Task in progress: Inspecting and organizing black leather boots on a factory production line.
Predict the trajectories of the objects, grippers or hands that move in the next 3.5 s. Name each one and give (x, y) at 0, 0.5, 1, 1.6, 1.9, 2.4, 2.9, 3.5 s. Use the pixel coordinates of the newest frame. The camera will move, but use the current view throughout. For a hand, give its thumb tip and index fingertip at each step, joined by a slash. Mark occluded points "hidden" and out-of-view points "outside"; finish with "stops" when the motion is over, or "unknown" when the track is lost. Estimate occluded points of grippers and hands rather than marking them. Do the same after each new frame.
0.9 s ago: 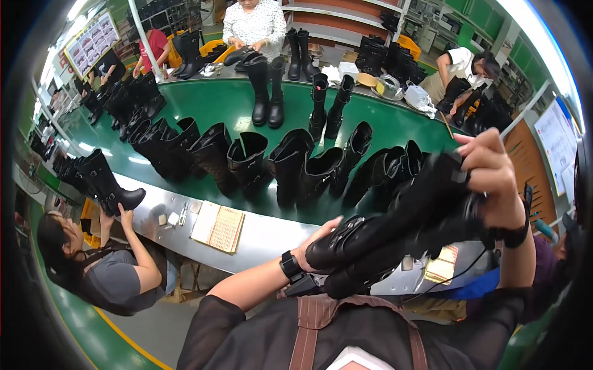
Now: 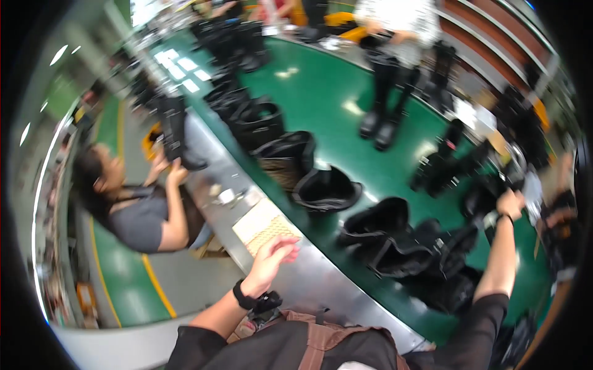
pair of black buckled leather boots: (484, 197) (485, 183) (485, 183) (485, 183) (485, 183) (485, 183) (485, 183) hidden
pair of black quilted leather boots: (256, 125) (256, 125) (253, 128) (249, 127) (258, 115) (148, 75) (374, 340) (353, 363)
left hand: (289, 247)/(295, 241) (244, 155)/(247, 142) (246, 129)/(238, 124) (235, 136)/(228, 120) (238, 94)/(236, 92) unknown
right hand: (506, 196)/(508, 192) (543, 201)/(545, 196) unknown

